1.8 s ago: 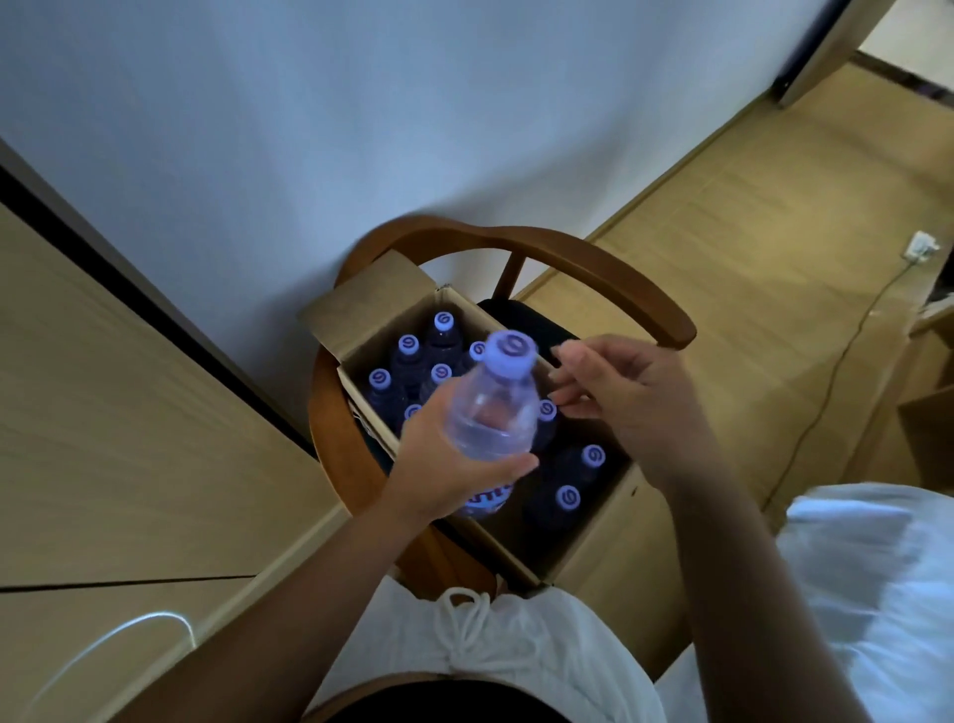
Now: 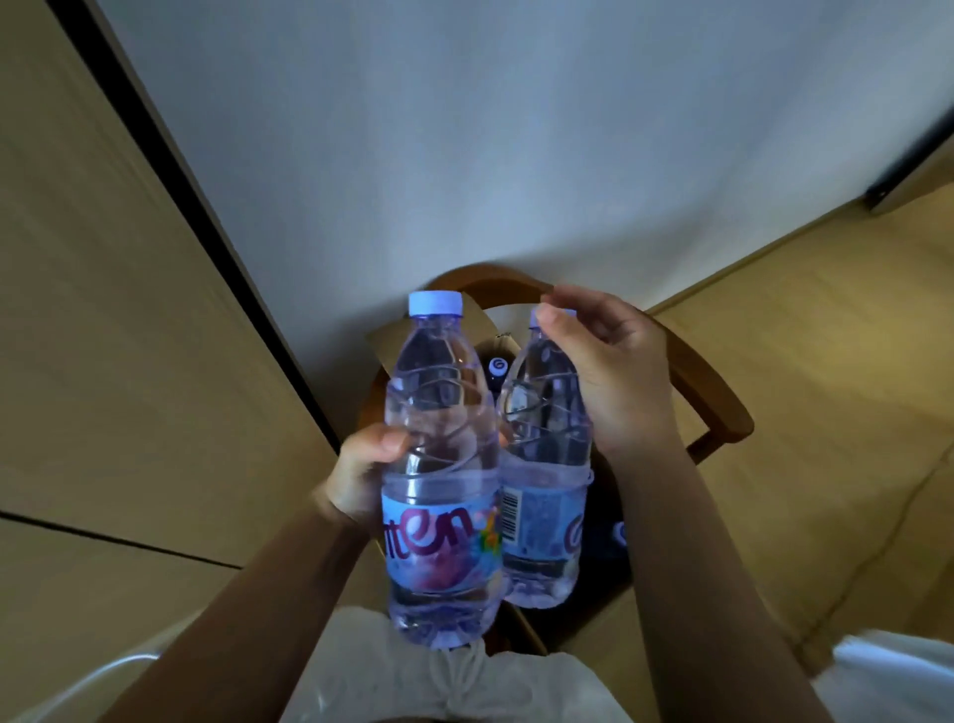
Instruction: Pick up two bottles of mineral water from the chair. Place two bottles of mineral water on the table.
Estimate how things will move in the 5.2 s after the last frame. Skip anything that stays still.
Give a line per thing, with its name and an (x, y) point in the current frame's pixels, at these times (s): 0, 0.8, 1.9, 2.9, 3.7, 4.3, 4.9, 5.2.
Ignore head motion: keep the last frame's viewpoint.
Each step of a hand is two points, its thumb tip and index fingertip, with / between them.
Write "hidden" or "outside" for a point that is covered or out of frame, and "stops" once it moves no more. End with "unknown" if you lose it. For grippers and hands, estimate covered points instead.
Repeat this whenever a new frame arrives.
clear water bottle with purple cap: (443, 477) (314, 590) hidden hidden hidden hidden hidden hidden
clear water bottle with purple cap: (543, 459) (406, 530) hidden hidden hidden hidden hidden hidden
left hand: (404, 424)/(453, 367) (281, 628)/(362, 524) unknown
right hand: (534, 307)/(540, 298) (347, 401)/(374, 416) unknown

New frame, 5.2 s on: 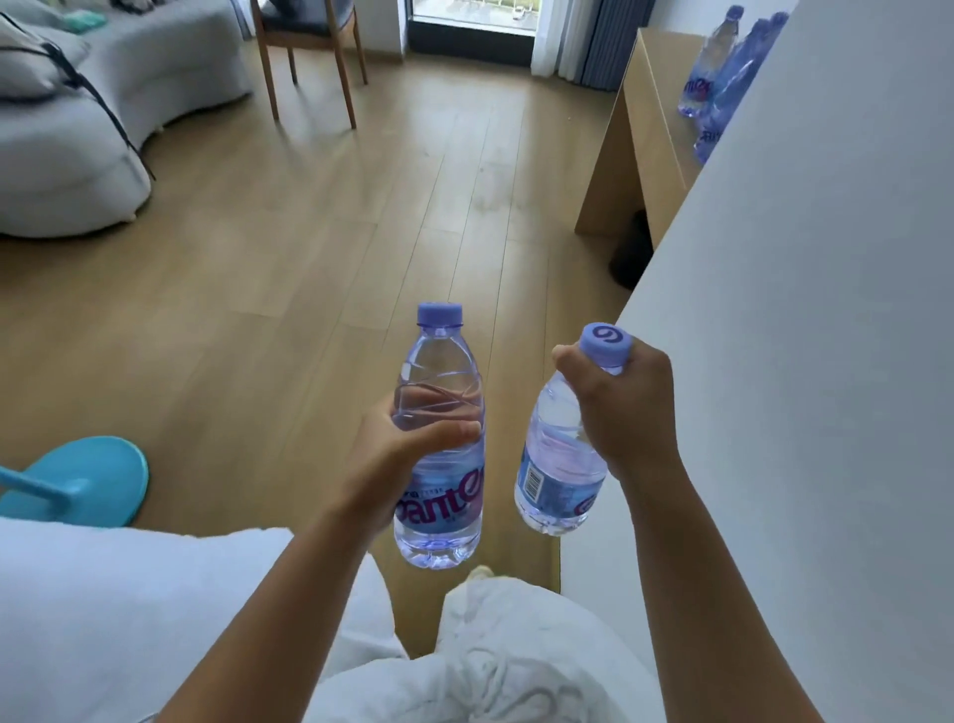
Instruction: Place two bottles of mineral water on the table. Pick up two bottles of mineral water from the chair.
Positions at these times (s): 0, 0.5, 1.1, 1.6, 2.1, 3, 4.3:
clear water bottle with purple cap: (438, 443) (493, 203) (528, 69) outside outside (749, 38) hidden
clear water bottle with purple cap: (568, 435) (577, 210) (585, 66) (660, 0) (722, 0) (735, 13) hidden
left hand: (472, 445)/(468, 405) (517, 194)/(511, 196) (545, 55)/(542, 71) outside outside (747, 38)/(767, 38) (520, 101)/(531, 118)
right hand: (559, 341)/(572, 367) (571, 154)/(578, 166) (595, 34)/(598, 39) outside outside (752, 1)/(766, 7) (485, 94)/(483, 112)

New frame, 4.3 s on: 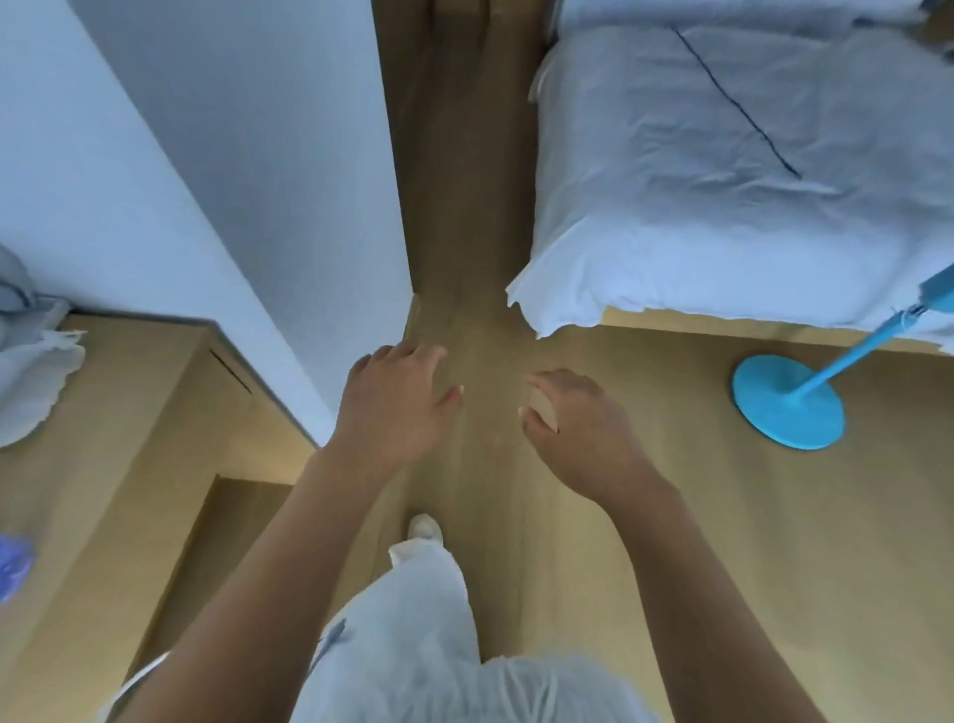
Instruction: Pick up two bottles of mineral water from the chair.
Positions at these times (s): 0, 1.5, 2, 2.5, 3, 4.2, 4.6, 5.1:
left hand: (458, 378)/(441, 354) (482, 21)/(476, 16) outside outside outside outside outside outside
right hand: (524, 397)/(522, 366) (505, 32)/(506, 28) outside outside outside outside outside outside

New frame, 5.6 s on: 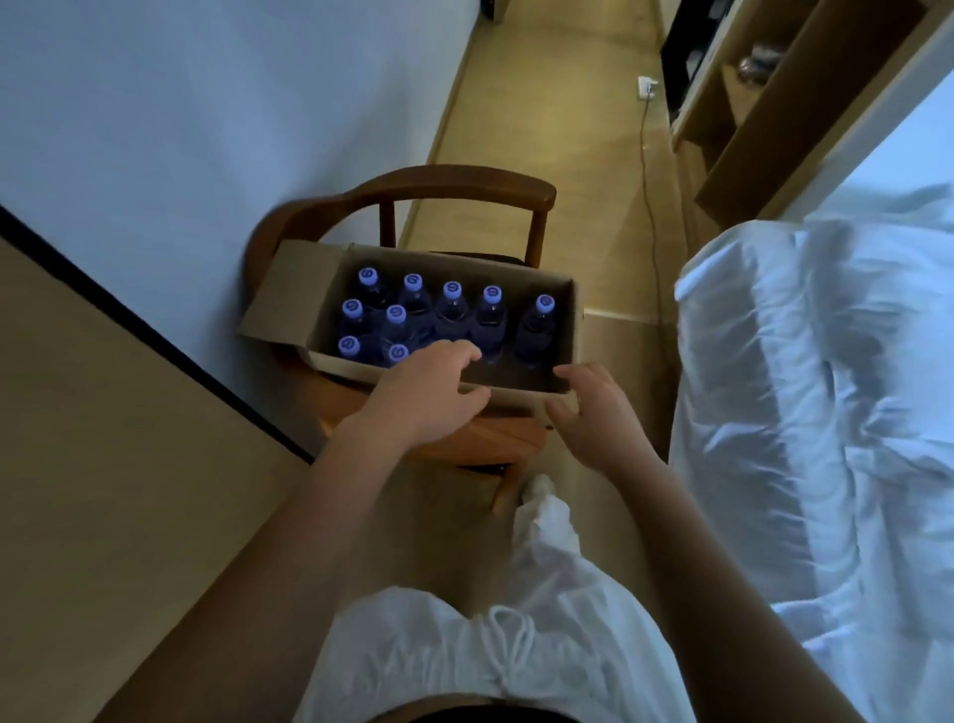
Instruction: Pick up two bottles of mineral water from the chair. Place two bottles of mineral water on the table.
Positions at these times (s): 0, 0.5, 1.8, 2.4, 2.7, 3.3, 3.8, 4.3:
clear water bottle with purple cap: (535, 332) (536, 308) (483, 283) (409, 333) (422, 339) (461, 302) (393, 452) outside
clear water bottle with purple cap: (487, 323) (487, 323) hidden (490, 316) (491, 319) (504, 256) (437, 326) outside
left hand: (489, 380)/(482, 339) (522, 298)/(505, 284) (518, 298)/(483, 263) (435, 297)/(407, 296) (456, 303)/(422, 302) (498, 270)/(461, 265) (426, 406)/(381, 409) unknown
right hand: (544, 391)/(550, 358) (533, 306)/(532, 289) (481, 222)/(476, 215) (473, 312)/(501, 304) (476, 319)/(500, 308) (492, 243)/(492, 234) (408, 328)/(408, 310) unknown

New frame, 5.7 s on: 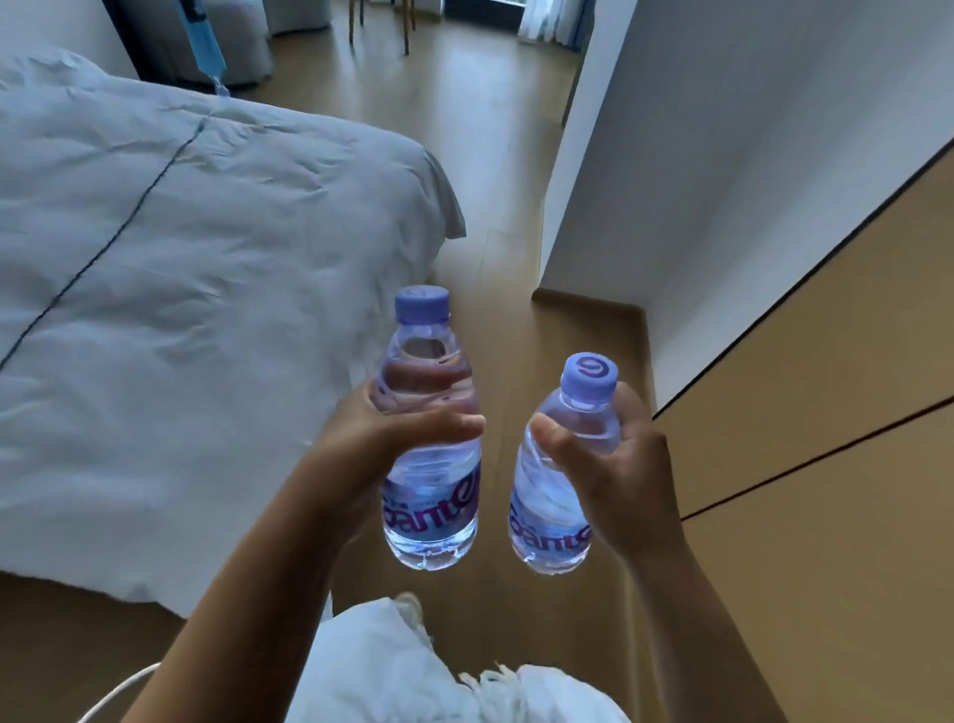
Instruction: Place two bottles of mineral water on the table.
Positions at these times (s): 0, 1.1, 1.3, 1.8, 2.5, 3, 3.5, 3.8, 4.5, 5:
clear water bottle with purple cap: (428, 435) (509, 78) (505, 46) outside outside outside outside outside outside outside
clear water bottle with purple cap: (565, 467) (569, 93) (554, 64) (542, 22) outside outside outside outside outside outside
left hand: (475, 437)/(470, 383) (529, 73)/(522, 76) (521, 43)/(517, 44) outside/(510, 4) outside outside outside outside outside outside
right hand: (544, 429)/(562, 412) (564, 67)/(567, 73) (548, 42)/(553, 48) (538, 4)/(546, 5) outside outside outside outside outside outside

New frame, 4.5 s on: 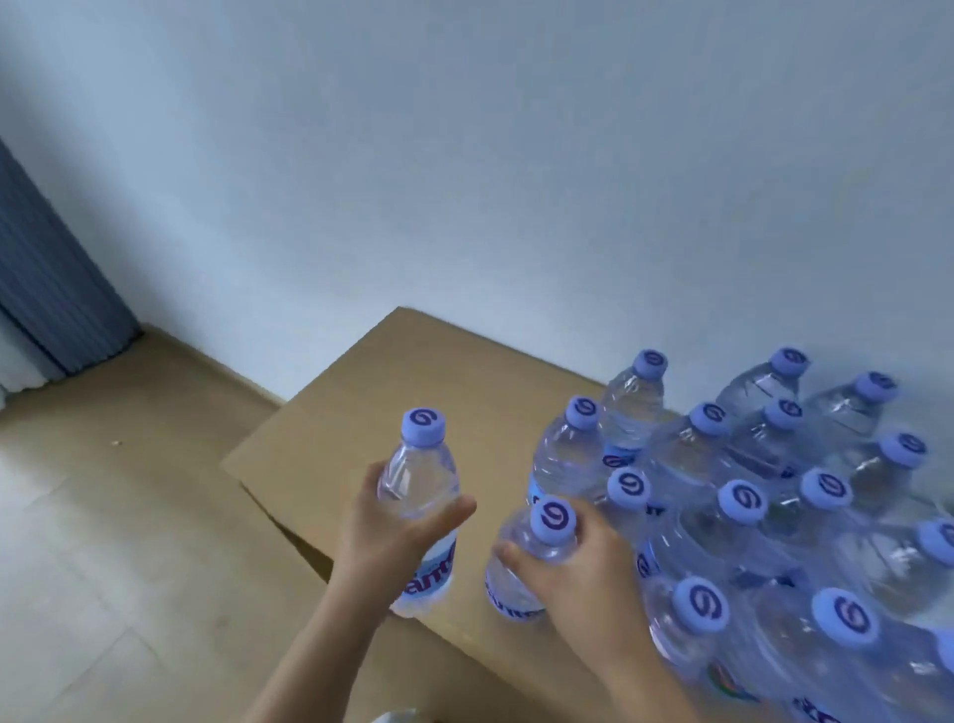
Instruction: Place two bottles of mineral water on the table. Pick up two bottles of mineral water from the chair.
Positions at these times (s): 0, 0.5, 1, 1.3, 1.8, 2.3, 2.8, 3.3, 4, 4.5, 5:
clear water bottle with purple cap: (419, 510) (487, 446) (477, 463) (477, 463) hidden hidden hidden hidden hidden hidden hidden
clear water bottle with purple cap: (529, 561) (510, 526) (518, 526) (518, 526) hidden hidden hidden hidden hidden hidden hidden
left hand: (471, 509)/(433, 468) (523, 465)/(497, 424) (532, 414)/(515, 374) (787, 598)/(820, 566) unknown
right hand: (495, 549)/(528, 534) (477, 507)/(522, 482) (551, 526)/(581, 497) outside unknown

